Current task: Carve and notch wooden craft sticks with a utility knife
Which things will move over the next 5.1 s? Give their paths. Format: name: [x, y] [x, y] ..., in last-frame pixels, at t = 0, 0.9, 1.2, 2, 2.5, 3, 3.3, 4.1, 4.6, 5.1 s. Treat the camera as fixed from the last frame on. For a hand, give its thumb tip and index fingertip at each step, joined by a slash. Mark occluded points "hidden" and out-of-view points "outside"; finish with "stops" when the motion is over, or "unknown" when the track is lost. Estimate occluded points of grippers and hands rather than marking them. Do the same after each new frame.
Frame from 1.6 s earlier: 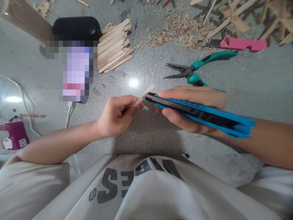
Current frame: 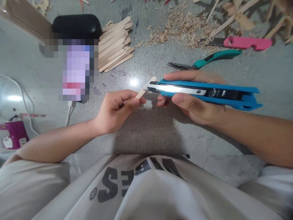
blue utility knife: [201, 93] [198, 111] [194, 113] [192, 117] [192, 117] [191, 119] [191, 120] [191, 122] [191, 123] [189, 128]
left hand: [143, 100]/[144, 107] [145, 101]/[145, 104] [143, 102]/[144, 103] [141, 103]/[144, 105] [141, 103]/[144, 106] [141, 103]/[144, 107] [140, 104]/[142, 108] [141, 102]/[143, 108] [140, 103]/[142, 109] [139, 106]/[141, 113]
right hand: [169, 102]/[167, 77] [160, 116]/[157, 92] [159, 113]/[152, 89] [159, 113]/[152, 93] [158, 114]/[154, 98] unknown

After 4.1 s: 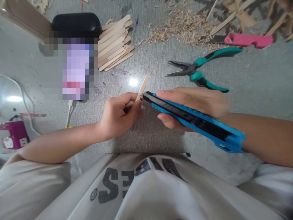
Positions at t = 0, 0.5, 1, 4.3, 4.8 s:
blue utility knife: [192, 119] [192, 121] [191, 125] [208, 108] [227, 104]
wooden craft stick: [141, 93] [140, 94] [140, 93] [148, 94] [150, 92]
left hand: [142, 101]/[144, 106] [141, 102]/[142, 108] [139, 105]/[141, 112] [139, 102]/[145, 93] [137, 108]/[150, 104]
right hand: [158, 114]/[152, 98] [157, 115]/[149, 101] [155, 115]/[149, 106] [176, 104]/[164, 92] [181, 95]/[173, 90]

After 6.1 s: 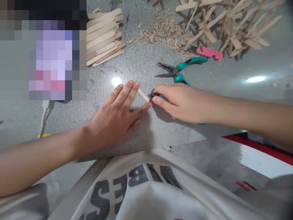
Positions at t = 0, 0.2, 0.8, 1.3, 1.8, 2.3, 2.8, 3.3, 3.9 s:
blue utility knife: [161, 97] [158, 97] [153, 96] [153, 97] [154, 98] [155, 100] [144, 100] [152, 104] [163, 119]
wooden craft stick: [143, 95] [143, 94] [142, 94] [143, 94] [141, 92] [139, 86] [136, 92] [139, 95] [141, 94]
left hand: [137, 117]/[152, 99] [136, 118]/[153, 99] [137, 117]/[154, 96] [136, 116]/[150, 99] [134, 114]/[146, 102] [141, 103]/[140, 97] [135, 103]/[137, 109] [143, 105]/[139, 112] [150, 105]/[139, 111]

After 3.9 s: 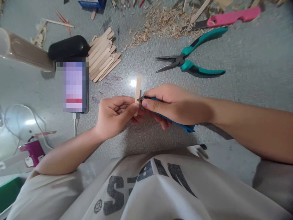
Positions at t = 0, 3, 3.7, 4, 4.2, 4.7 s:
blue utility knife: [167, 116] hidden [186, 108] [160, 94] [151, 96] [150, 96]
wooden craft stick: [138, 96] [143, 107] [142, 99] [146, 98] stops
left hand: [147, 105]/[140, 113] [144, 112]/[142, 98] [148, 124]/[147, 102] [150, 128]/[154, 100] [150, 128]/[154, 100] [149, 125]/[153, 103]

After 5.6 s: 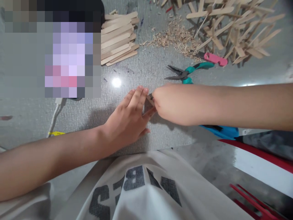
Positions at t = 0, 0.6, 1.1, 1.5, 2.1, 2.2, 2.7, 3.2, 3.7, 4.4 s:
blue utility knife: [214, 130] [210, 122] [167, 97] [165, 95] [171, 93] [172, 92] [173, 111] [170, 116] [178, 118] [178, 119]
wooden craft stick: [149, 100] [148, 99] [149, 100] [149, 100] [150, 98] [153, 96] [156, 82] [156, 87] [156, 87] [154, 88]
left hand: [144, 125]/[152, 105] [141, 126]/[155, 105] [140, 126]/[155, 104] [141, 127]/[156, 103] [146, 123]/[156, 104] [151, 119]/[161, 103] [160, 98]/[149, 88] [160, 94]/[149, 103] [165, 96]/[151, 103] [161, 97]/[150, 103]
right hand: [169, 115]/[170, 114] [158, 105]/[165, 114] [152, 103]/[168, 100] [153, 99]/[169, 93] [152, 94]/[166, 98] [155, 91]/[167, 96] [158, 95]/[169, 102] [156, 102]/[156, 103] [157, 104]/[157, 102] [154, 103]/[158, 103]

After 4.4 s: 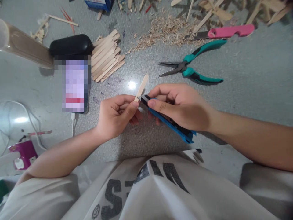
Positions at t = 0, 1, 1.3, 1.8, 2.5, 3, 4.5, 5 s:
blue utility knife: [168, 120] [167, 113] [179, 96] [189, 84] [180, 84] [158, 100] [156, 99] [223, 130]
wooden craft stick: [139, 94] [152, 107] [145, 102] [145, 103] [150, 100] stops
left hand: [145, 101]/[142, 107] [145, 121]/[146, 124] [140, 113]/[143, 120] [137, 115]/[140, 99] [142, 120]/[153, 104] [144, 121]/[162, 104] [145, 120]/[155, 108] [145, 119]/[155, 106]
right hand: [137, 109]/[147, 107] [152, 111]/[153, 116] [158, 96]/[161, 101] [164, 80]/[175, 79] [162, 86]/[169, 93] [159, 103]/[164, 109] [163, 105]/[164, 112] [179, 113]/[173, 116]

